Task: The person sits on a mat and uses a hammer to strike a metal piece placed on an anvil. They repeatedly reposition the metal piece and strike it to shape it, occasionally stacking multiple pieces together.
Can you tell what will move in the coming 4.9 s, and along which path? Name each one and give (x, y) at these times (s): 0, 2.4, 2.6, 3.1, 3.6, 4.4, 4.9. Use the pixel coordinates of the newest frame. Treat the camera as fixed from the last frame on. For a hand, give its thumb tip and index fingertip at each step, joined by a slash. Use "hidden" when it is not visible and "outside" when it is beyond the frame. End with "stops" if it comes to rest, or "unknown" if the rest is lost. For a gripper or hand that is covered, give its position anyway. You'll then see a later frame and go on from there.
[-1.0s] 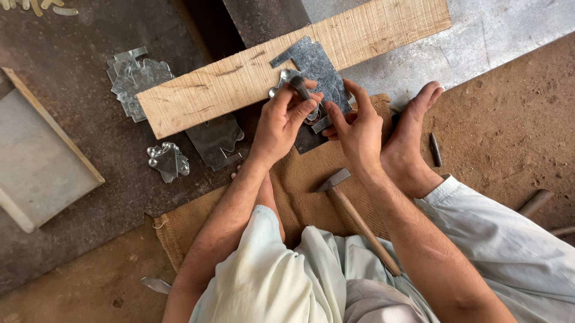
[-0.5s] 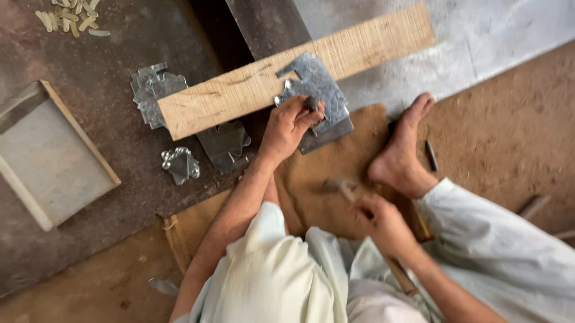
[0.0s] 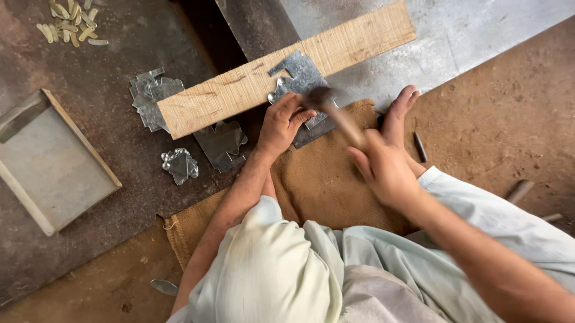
wooden-handled hammer: (352, 131) hidden (353, 126) (362, 122) (335, 131) (343, 140) (357, 199)
steel punch: (307, 104) (280, 84) (289, 83) (291, 87) (282, 82) (294, 92) (272, 117)
left hand: (313, 111)/(311, 102) (288, 77)/(290, 79) (296, 85)/(298, 82) (304, 97)/(304, 89) (289, 84)/(292, 83) (302, 100)/(301, 93) (285, 114)/(282, 96)

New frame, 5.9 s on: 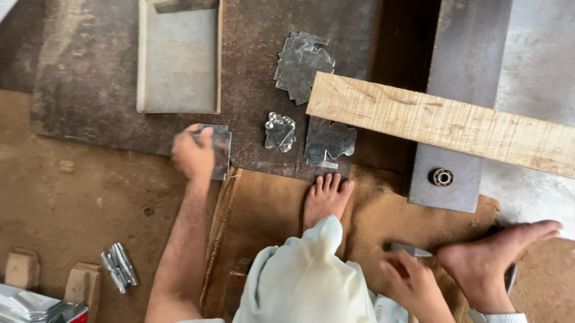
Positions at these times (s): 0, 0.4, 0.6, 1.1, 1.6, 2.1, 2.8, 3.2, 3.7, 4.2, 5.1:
wooden-handled hammer: (406, 260) (406, 260) (406, 260) (406, 260) (406, 260) (406, 260) (406, 260) (406, 260) (406, 260) outside outside
steel punch: (198, 140) (314, 150) (308, 151) (373, 163) (435, 195) (410, 188) (408, 196) (477, 166) (491, 185) (482, 195) (477, 197)
notched sheet metal plate with cutout: (329, 142) (331, 143) (331, 144) (407, 235) (502, 199) (438, 163) (435, 166) (435, 165) (451, 165) (446, 167) (446, 166)
left hand: (215, 129)/(205, 128) (320, 148)/(314, 139) (318, 146)/(315, 140) (393, 165)/(391, 157) (459, 224)/(466, 175) (431, 205)/(428, 165) (430, 209)/(427, 173) (482, 178)/(477, 172) (491, 203)/(493, 194) (481, 217)/(479, 202) (482, 216)/(478, 202)
right hand: (382, 265)/(384, 256) (346, 148)/(361, 140) (347, 144)/(357, 143) (441, 257)/(451, 247) (549, 236)/(561, 227) (477, 185)/(487, 183) (474, 186)/(486, 185) (474, 186)/(485, 186) (462, 255)/(491, 254) outside outside

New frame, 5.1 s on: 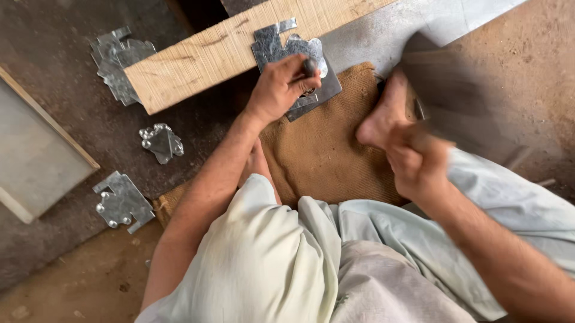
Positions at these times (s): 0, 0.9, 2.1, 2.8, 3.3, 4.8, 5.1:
wooden-handled hammer: (431, 126) (365, 120) (362, 126) (342, 177) (342, 177) (531, 175) (383, 89)
steel punch: (309, 69) (294, 45) (305, 53) (252, 108) (254, 112) (309, 63) (313, 70)
left hand: (321, 82)/(315, 71) (307, 58)/(304, 54) (315, 69)/(310, 59) (275, 99)/(265, 100) (262, 100)/(269, 107) (318, 80)/(316, 69) (325, 81)/(319, 65)
right hand: (397, 133)/(395, 148) (367, 142)/(371, 144) (360, 143)/(365, 148) (341, 81)/(345, 76) (311, 69)/(321, 64) (408, 163)/(406, 159) (386, 117)/(380, 109)

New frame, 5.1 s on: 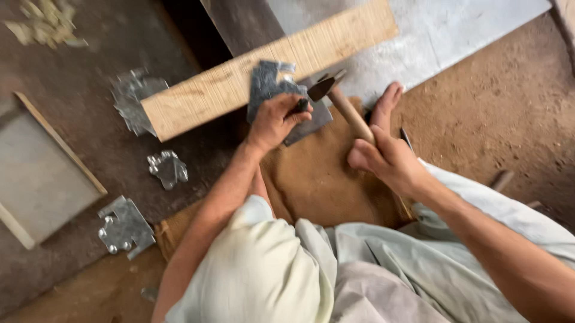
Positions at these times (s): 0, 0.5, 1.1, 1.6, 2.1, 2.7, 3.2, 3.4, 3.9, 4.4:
wooden-handled hammer: (356, 121) (365, 115) (372, 133) (344, 135) (330, 144) (330, 139) (351, 138) (382, 150) (331, 145) (349, 210)
steel punch: (301, 107) (292, 96) (299, 107) (294, 96) (281, 86) (282, 84) (291, 93) (298, 99) (287, 87) (282, 106)
left hand: (311, 116)/(305, 103) (306, 114)/(302, 103) (308, 114)/(302, 106) (301, 104)/(296, 94) (291, 85)/(291, 86) (292, 85)/(290, 86) (301, 102)/(299, 95) (307, 112)/(305, 102) (300, 98)/(298, 92) (296, 122)/(296, 122)
right hand: (362, 144)/(357, 138) (372, 142)/(369, 145) (384, 142)/(376, 151) (352, 148)/(355, 149) (337, 158)/(345, 161) (340, 153)/(348, 160) (357, 158)/(355, 172) (373, 167)/(365, 169) (337, 161)/(344, 170) (343, 216)/(357, 226)

